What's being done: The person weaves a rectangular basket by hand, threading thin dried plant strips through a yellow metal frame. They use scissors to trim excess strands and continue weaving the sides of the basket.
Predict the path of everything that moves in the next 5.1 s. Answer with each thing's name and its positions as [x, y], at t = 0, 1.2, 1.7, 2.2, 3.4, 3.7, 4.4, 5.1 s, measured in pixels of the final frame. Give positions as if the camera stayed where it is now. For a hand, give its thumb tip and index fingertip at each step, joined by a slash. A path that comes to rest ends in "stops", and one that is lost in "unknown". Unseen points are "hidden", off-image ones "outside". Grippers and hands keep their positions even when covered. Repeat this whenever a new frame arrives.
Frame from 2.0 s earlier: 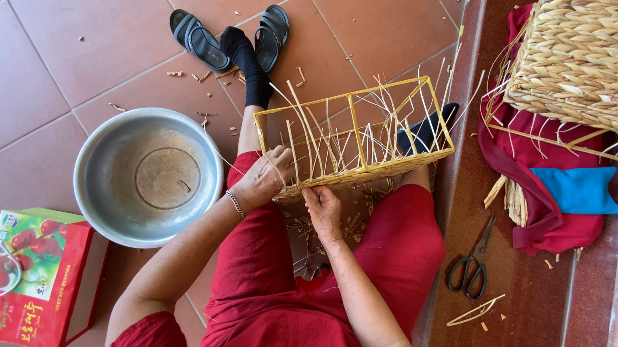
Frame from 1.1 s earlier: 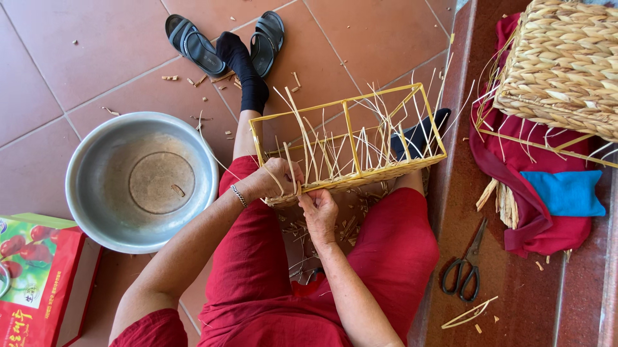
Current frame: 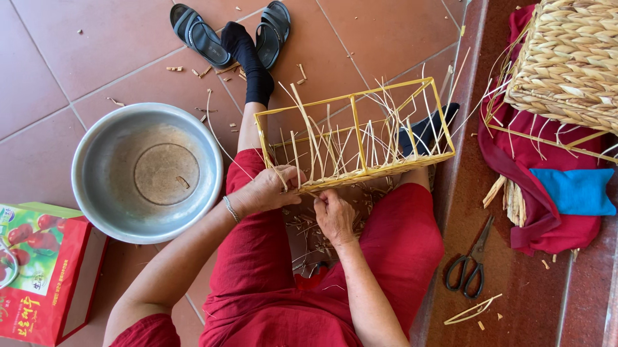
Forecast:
left hand: [299, 199]/[304, 182] [312, 176]/[310, 173] [309, 173]/[310, 168] [307, 175]/[310, 173] [308, 182]/[311, 178] [308, 184]/[310, 180] [310, 194]/[311, 188] [316, 177]/[315, 180]
right hand: [315, 191]/[319, 193] [314, 186]/[317, 172] [308, 185]/[312, 184] [305, 179]/[310, 184] [301, 189]/[304, 188] [312, 188]/[315, 190] [312, 199]/[310, 207] [319, 184]/[318, 189]

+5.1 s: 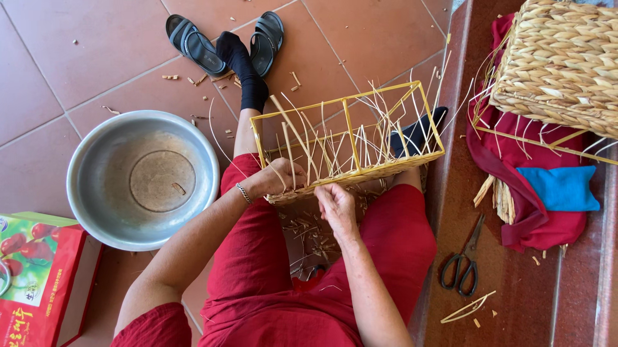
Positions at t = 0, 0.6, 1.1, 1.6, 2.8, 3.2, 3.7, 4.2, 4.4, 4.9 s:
partly woven basket with yellow metal frame: [348, 144] [347, 145] [347, 144] [347, 145] [346, 144] [347, 144] [348, 144] [329, 158] [321, 158] [318, 155]
left hand: [312, 179]/[311, 183] [319, 177]/[322, 176] [316, 184]/[323, 184] [313, 193]/[308, 189] [315, 198]/[316, 190] [310, 185]/[310, 181] [315, 185]/[317, 182] [298, 194]/[299, 188] [288, 199]/[289, 194] [291, 202]/[290, 194]
right hand: [315, 186]/[315, 192] [310, 181]/[312, 185] [309, 180]/[312, 188] [309, 182]/[313, 185] [304, 186]/[313, 187] [316, 180]/[321, 181] [314, 178]/[321, 179] [293, 195]/[300, 198] [289, 201]/[291, 206] [286, 200]/[290, 207]

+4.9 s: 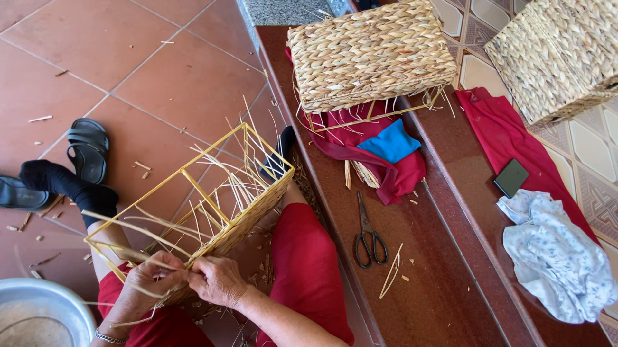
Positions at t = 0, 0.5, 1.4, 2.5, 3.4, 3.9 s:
partly woven basket with yellow metal frame: [196, 212] [197, 215] [182, 224] [172, 232] [178, 228] [170, 233]
left hand: [194, 268]/[189, 262] [192, 262]/[186, 255] [131, 259]/[140, 258] [117, 283]/[119, 280] [107, 271]/[110, 275] [86, 280]/[91, 281]
right hand: [186, 270]/[195, 273] [176, 268]/[187, 272] [332, 193]/[332, 196] [363, 184]/[365, 173] [348, 188]/[354, 183] [372, 184]/[379, 172]

